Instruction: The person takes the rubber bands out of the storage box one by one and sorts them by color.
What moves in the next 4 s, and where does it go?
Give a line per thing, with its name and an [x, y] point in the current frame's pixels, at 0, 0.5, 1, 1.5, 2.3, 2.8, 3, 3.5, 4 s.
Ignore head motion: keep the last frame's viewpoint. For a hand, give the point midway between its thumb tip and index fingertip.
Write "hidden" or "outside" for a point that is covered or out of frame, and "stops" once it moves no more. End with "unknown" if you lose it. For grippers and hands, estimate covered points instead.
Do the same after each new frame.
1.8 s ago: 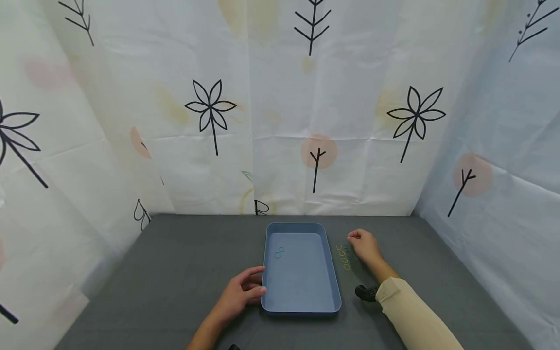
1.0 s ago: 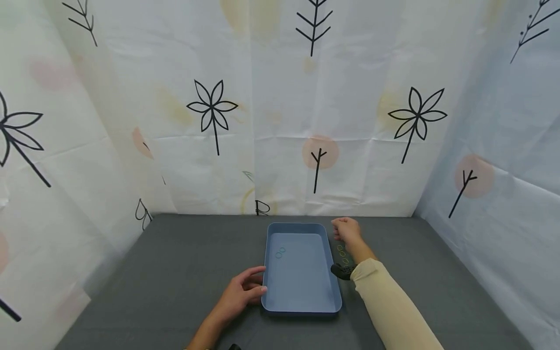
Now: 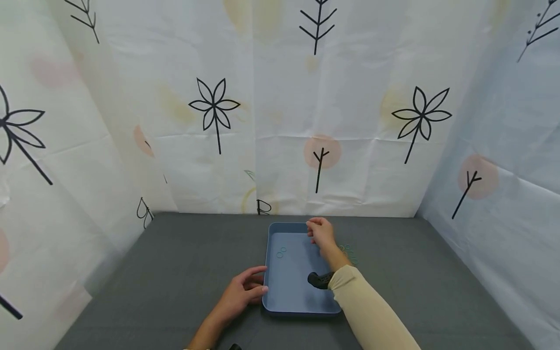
right hand: [307, 223] [296, 232] [285, 243] [283, 249] [283, 251] [281, 251] [282, 252] [283, 251] [291, 246]

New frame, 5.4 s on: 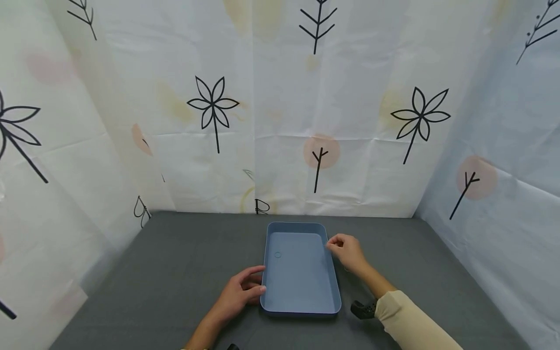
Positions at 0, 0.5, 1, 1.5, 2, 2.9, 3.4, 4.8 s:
green rubber band: [326, 247] [343, 253] [349, 259] [353, 264] stops
right hand: [327, 247] [344, 254] [351, 261] [355, 266] [355, 268] [356, 268] [354, 259] [322, 226]

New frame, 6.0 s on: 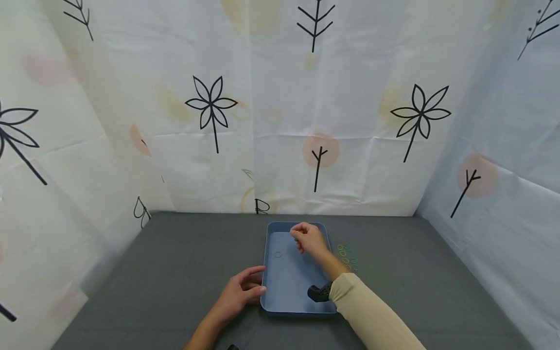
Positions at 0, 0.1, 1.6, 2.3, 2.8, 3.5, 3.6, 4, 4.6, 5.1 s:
right hand: [289, 234] [287, 236] [277, 255] stops

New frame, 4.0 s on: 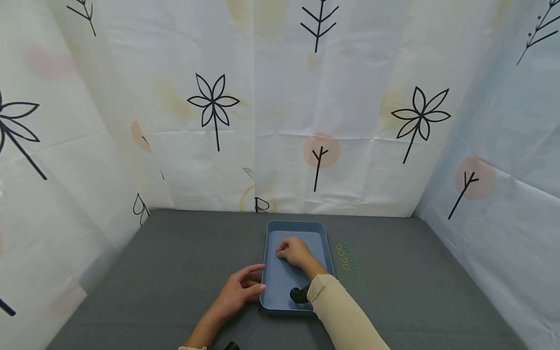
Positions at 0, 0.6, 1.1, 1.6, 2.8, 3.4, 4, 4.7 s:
green rubber band: [277, 254] [278, 254] [280, 254] [290, 248] [332, 254] [349, 269] [356, 273] [356, 273]
right hand: [277, 255] [276, 257] [279, 256] [289, 249] [333, 254] [350, 271] [358, 275] [358, 274]

